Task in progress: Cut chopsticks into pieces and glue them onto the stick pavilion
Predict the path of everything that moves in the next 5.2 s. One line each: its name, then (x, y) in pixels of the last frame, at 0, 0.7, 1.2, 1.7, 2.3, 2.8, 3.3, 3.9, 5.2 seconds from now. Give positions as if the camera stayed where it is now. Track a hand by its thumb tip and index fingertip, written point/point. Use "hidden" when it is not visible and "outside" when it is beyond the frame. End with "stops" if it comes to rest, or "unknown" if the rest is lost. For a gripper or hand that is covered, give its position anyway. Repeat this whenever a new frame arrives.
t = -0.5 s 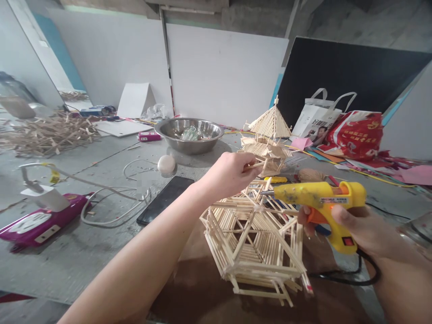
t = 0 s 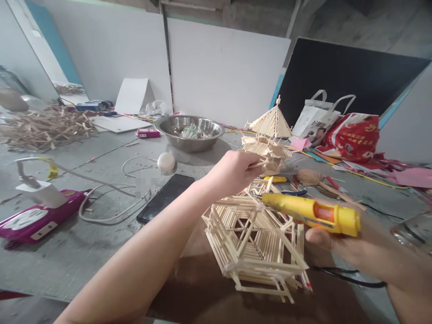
yellow hot glue gun: (312, 212) (290, 212) (284, 217) (279, 220) (281, 224) (278, 224) (290, 204) (302, 182) (302, 183)
right hand: (305, 231)/(320, 228) (284, 230)/(293, 223) (284, 232)/(295, 229) (284, 230)/(293, 232) (289, 235)/(295, 235) (286, 233)/(293, 235) unknown

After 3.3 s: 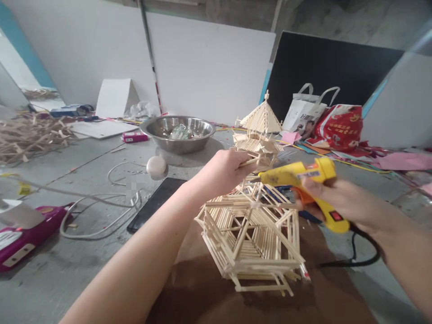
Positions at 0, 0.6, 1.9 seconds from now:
yellow hot glue gun: (283, 200) (293, 177) (294, 178)

